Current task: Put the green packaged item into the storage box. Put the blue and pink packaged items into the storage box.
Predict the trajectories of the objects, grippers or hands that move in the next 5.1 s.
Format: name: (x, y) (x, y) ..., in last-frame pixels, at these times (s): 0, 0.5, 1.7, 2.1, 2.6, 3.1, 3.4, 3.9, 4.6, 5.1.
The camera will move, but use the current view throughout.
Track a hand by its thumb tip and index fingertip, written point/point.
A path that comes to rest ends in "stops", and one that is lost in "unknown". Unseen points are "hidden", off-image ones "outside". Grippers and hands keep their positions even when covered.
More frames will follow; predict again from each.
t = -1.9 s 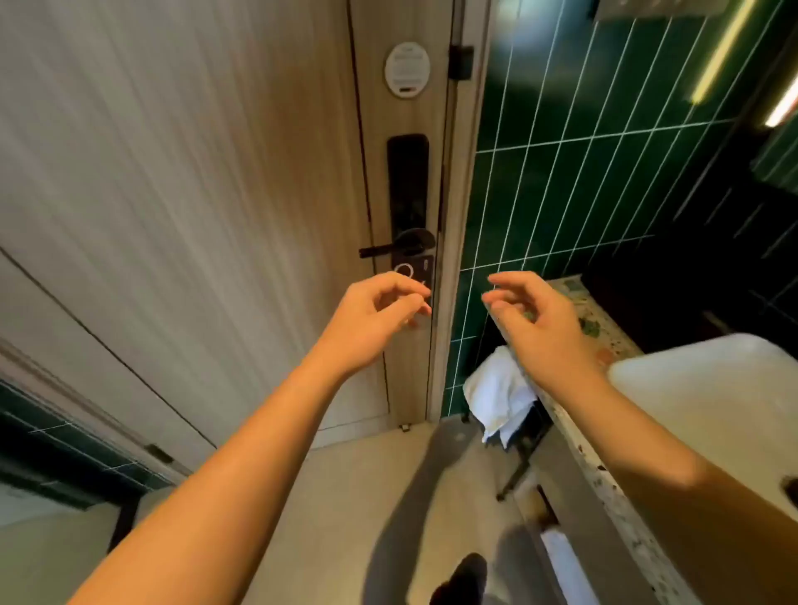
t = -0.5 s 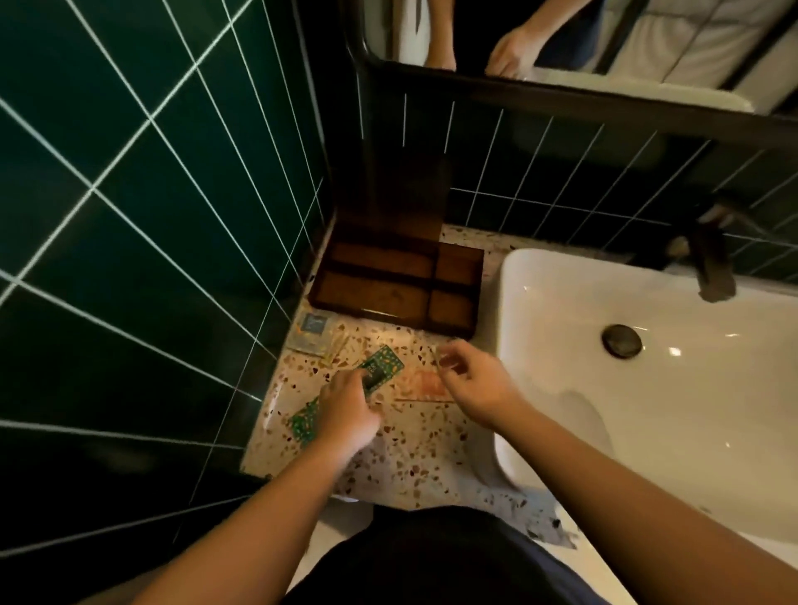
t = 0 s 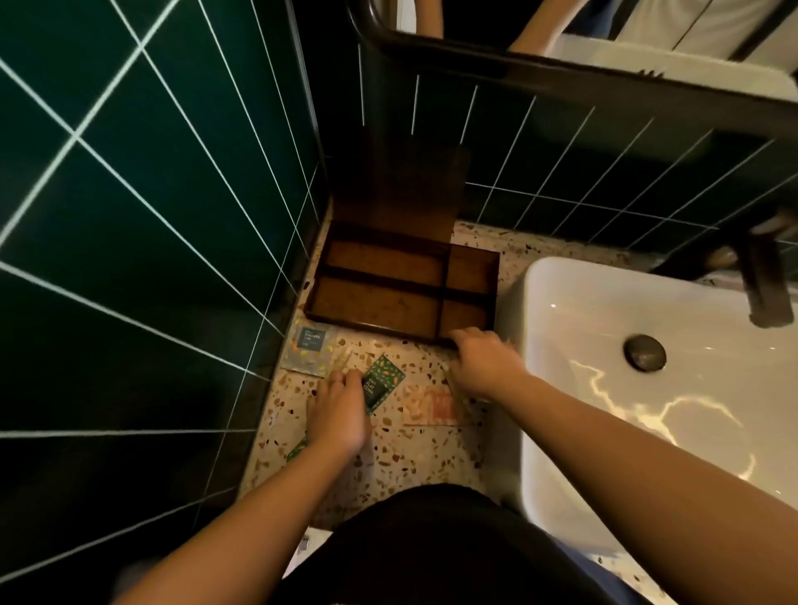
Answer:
green patterned packet: (349, 407) (349, 410) (376, 305) (377, 301) (377, 294) stops
blue square sachet: (309, 348) (309, 348) (309, 348) (309, 348) (309, 348) (309, 348) (314, 349) (321, 350) (327, 349) (329, 337)
pink sachet: (433, 405) (433, 405) (433, 405) (433, 405) (433, 405) (433, 405) (433, 405) (432, 396) (430, 383) (431, 338)
left hand: (361, 408)/(359, 372) (357, 408)/(353, 384) (386, 313)/(402, 293) (385, 312)/(395, 290) (410, 322)/(399, 307) (382, 318)/(379, 313) (341, 353)/(327, 330) (331, 355)/(311, 321) (340, 361)/(309, 332) (336, 346)/(327, 300)
right hand: (458, 361)/(449, 329) (454, 365)/(450, 334) (448, 364)/(449, 333) (448, 365)/(451, 334) (448, 364)/(451, 334) (450, 364)/(447, 334) (421, 398)/(418, 369) (421, 397)/(421, 374) (430, 382)/(435, 379) (430, 331)/(434, 332)

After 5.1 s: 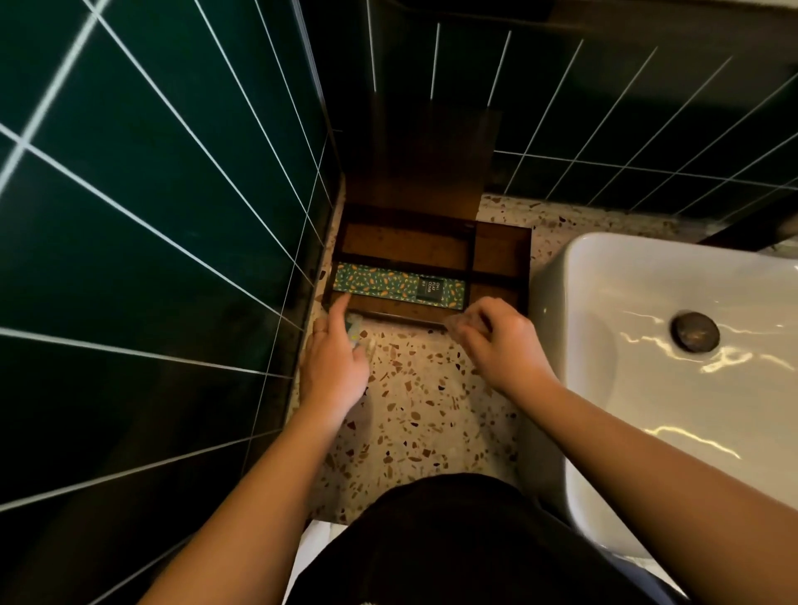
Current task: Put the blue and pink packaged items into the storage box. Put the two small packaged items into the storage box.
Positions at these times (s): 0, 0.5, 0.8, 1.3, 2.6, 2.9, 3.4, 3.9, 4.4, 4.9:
blue square sachet: (350, 331) (364, 270) (369, 274) (365, 283) (358, 279) stops
pink sachet: (461, 331) (425, 291) (411, 284) (410, 285) (401, 300) stops
small cotton swab packet: (365, 357) (365, 357) (365, 357) (365, 357) (365, 357) (365, 357) (365, 357) (368, 356) (392, 338) (429, 286)
small cotton swab packet: hidden (479, 360) (479, 360) (479, 360) (479, 360) (479, 360) (479, 360) (478, 361) (471, 336) (469, 288)
left hand: (358, 341)/(345, 292) (383, 278)/(361, 250) (391, 290)/(365, 254) (380, 300)/(365, 285) (361, 299)/(365, 282) (361, 301)/(366, 283) (369, 353)/(357, 337) (370, 361)/(365, 349) (396, 342)/(398, 332) (424, 283)/(434, 278)
right hand: (460, 324)/(465, 324) (433, 265)/(424, 263) (424, 266)/(412, 264) (424, 274)/(408, 263) (414, 314)/(404, 312) (418, 311)/(404, 305) (468, 375)/(462, 357) (495, 370)/(488, 346) (467, 346)/(467, 333) (479, 269)/(474, 269)

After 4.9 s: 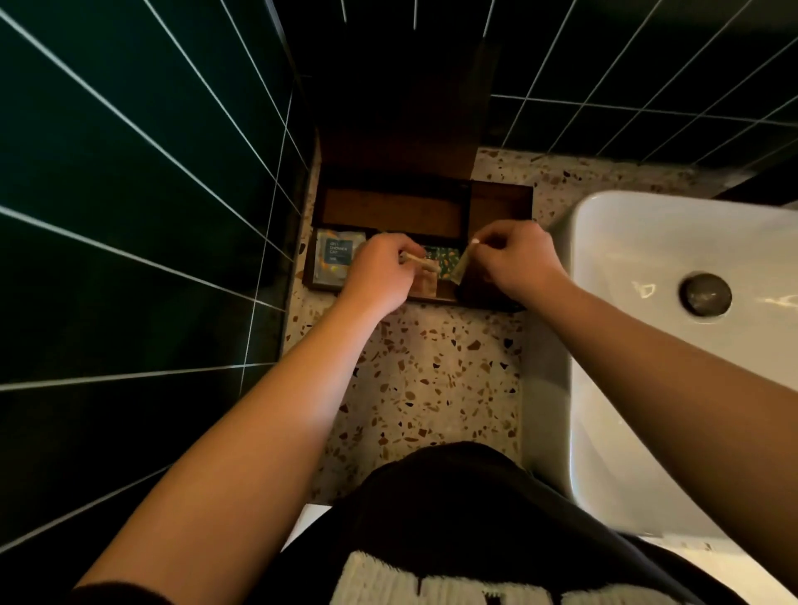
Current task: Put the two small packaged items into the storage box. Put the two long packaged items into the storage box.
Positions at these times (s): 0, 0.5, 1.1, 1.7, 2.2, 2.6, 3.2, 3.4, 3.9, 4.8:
small cotton swab packet: (419, 261) (442, 269) stops
small cotton swab packet: (464, 261) (453, 273) stops
long patterned packet with blue label: hidden hidden hidden hidden hidden outside outside outside outside (751, 359)
left hand: (413, 254)/(424, 249) (439, 255)/(449, 241) (429, 260)/(429, 247) (543, 338)/(554, 337) outside outside outside outside outside (743, 354)/(713, 353)
right hand: (474, 237)/(469, 237) (463, 253)/(464, 241) (464, 255)/(462, 243) (613, 356)/(604, 347) outside outside outside outside outside outside/(785, 376)

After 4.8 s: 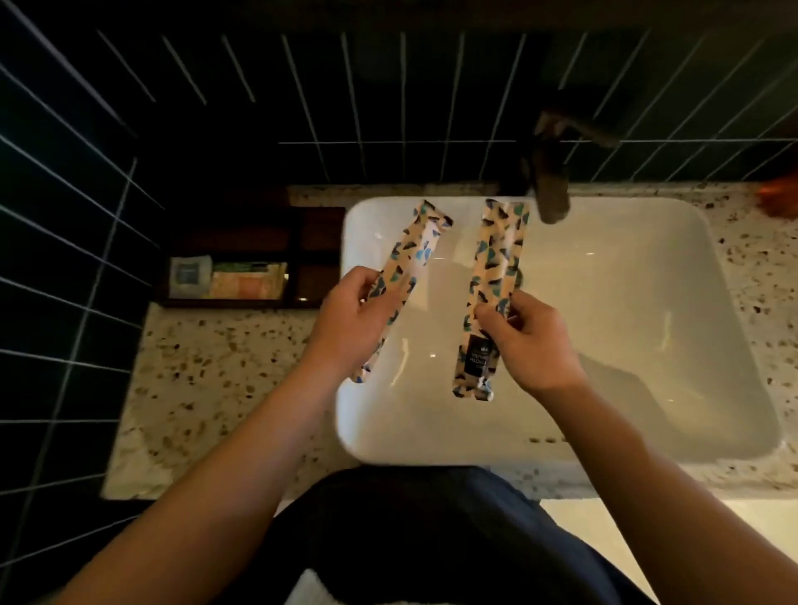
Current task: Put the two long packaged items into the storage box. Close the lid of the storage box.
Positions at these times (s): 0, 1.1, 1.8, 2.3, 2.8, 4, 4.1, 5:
long patterned packet with blue label: (398, 284) (233, 223) (227, 221) (220, 221) (195, 212) stops
long patterned packet with black label: (491, 299) (286, 218) (283, 223) (281, 227) (246, 220) (225, 241) (233, 243) (233, 243)
left hand: (404, 285)/(395, 290) (233, 234)/(237, 225) (235, 234)/(240, 227) (248, 241)/(245, 226) (199, 254)/(170, 237) (202, 250)/(162, 234) (201, 233)/(163, 217) (121, 174)/(146, 178)
right hand: (482, 306)/(478, 309) (275, 221)/(285, 225) (270, 225)/(281, 232) (267, 229)/(277, 234) (236, 227)/(250, 217) (238, 216)/(239, 208) (251, 203)/(256, 190) (276, 181)/(286, 171)

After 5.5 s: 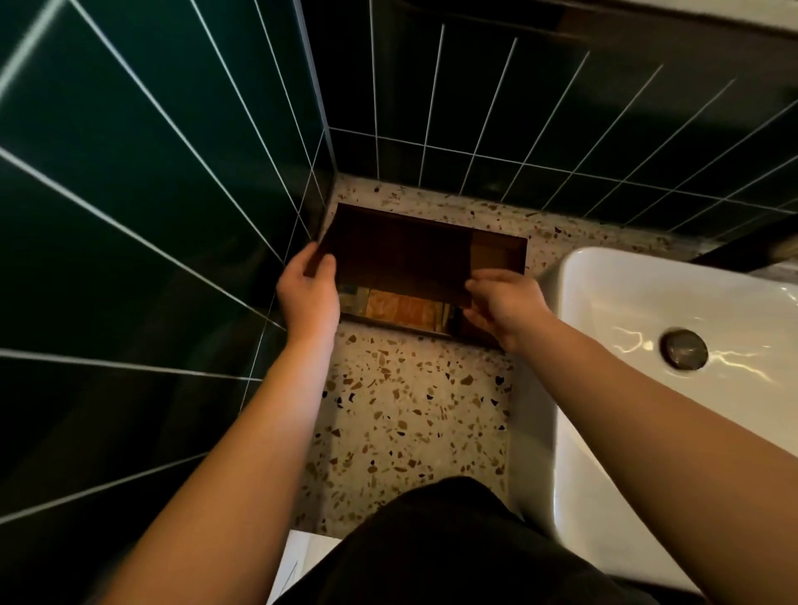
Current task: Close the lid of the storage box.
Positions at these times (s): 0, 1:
left hand: (326, 255)/(318, 239) (356, 308)/(332, 278)
right hand: (470, 285)/(470, 275) (464, 309)/(459, 309)

